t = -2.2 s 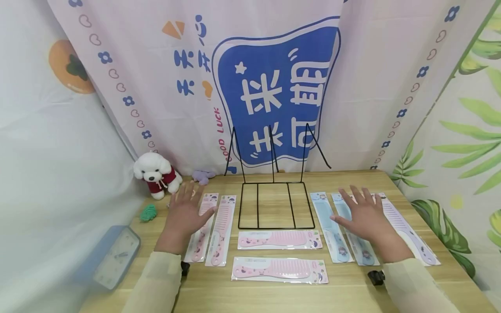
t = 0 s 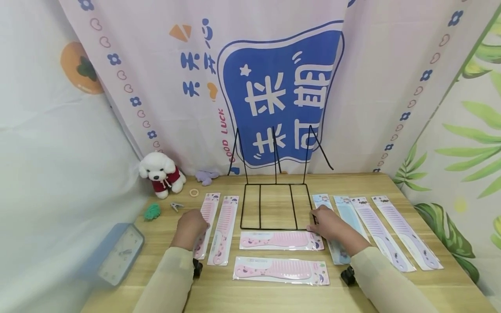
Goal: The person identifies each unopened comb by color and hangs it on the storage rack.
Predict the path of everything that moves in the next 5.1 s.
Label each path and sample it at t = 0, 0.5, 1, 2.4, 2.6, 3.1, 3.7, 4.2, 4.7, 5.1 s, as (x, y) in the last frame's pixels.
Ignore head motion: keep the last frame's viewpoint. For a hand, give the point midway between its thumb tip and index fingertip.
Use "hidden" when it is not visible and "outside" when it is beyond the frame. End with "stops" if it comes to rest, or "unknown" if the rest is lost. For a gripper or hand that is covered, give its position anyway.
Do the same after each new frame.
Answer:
pink comb in clear packaging: (204, 226) (206, 225) hidden (218, 201) (220, 201) (226, 188) (235, 169) (238, 164) stops

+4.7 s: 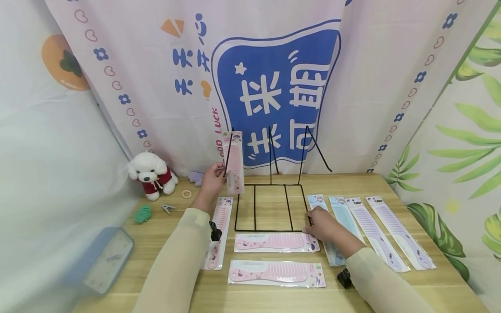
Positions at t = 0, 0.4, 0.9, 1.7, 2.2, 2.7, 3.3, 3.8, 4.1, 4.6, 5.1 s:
pink comb in clear packaging: (221, 230) (221, 230) (221, 230) (219, 233) (211, 232) (207, 231) (197, 218) (201, 206) (209, 205) (215, 205) (215, 205)
left hand: (222, 168) (221, 169) (219, 175) (216, 222) (205, 224) (200, 224) (189, 207) (189, 201) (196, 204) (202, 202) (203, 199)

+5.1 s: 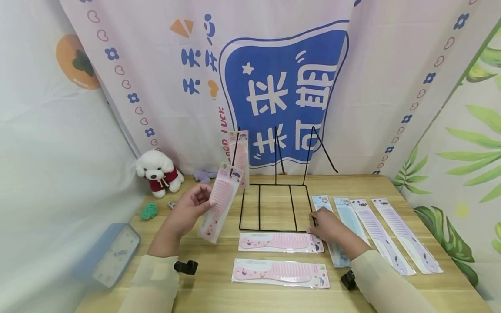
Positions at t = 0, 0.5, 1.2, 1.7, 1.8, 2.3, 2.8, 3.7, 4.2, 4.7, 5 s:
pink comb in clear packaging: (221, 203) (230, 184) (240, 170) (241, 166) stops
pink comb in clear packaging: (280, 272) (280, 272) (280, 272) (280, 272) (280, 272) (280, 272) (280, 272) (281, 273) (279, 273) (280, 255) (264, 226)
left hand: (208, 197) (217, 178) (224, 168) (227, 170) (227, 170) (225, 174) (220, 198) (263, 273) (263, 271) (256, 251) (246, 231)

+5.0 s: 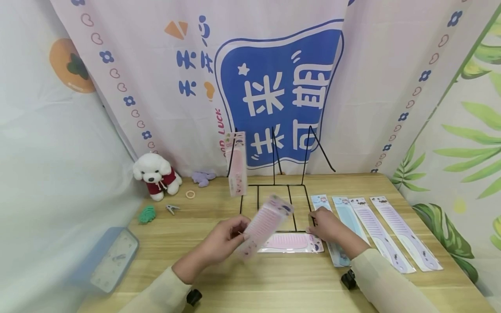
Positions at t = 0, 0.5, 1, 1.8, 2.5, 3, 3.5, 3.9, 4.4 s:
pink comb in clear packaging: (263, 227) (241, 211) (233, 209) (233, 203) (236, 175) (235, 170) stops
left hand: (244, 232) (229, 220) (222, 219) (222, 212) (224, 183) (223, 179) unknown

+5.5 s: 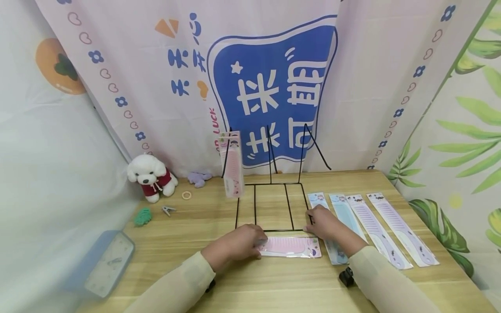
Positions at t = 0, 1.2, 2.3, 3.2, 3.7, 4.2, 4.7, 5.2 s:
pink comb in clear packaging: (278, 247) (258, 219) (227, 206) (228, 204) (231, 179) (232, 174) (233, 171) (232, 170)
left hand: (258, 248) (236, 225) (217, 217) (217, 214) (218, 190) stops

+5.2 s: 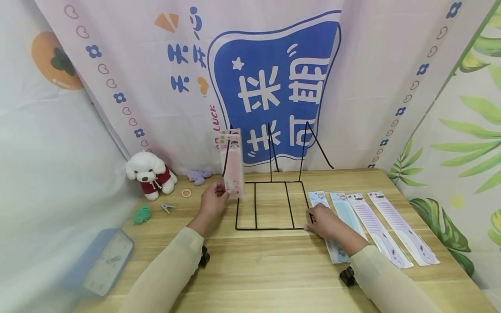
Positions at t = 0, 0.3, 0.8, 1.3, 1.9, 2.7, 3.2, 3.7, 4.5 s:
purple comb in clear packaging: (403, 228) (403, 228) (403, 228) (403, 228) (403, 228) (403, 228) (400, 227) (400, 226) (398, 193)
left hand: (221, 189) (217, 199) (233, 217) stops
right hand: (298, 218) (298, 217) (298, 218) (298, 218) (298, 218) (350, 201) (398, 219) (399, 227) (401, 198)

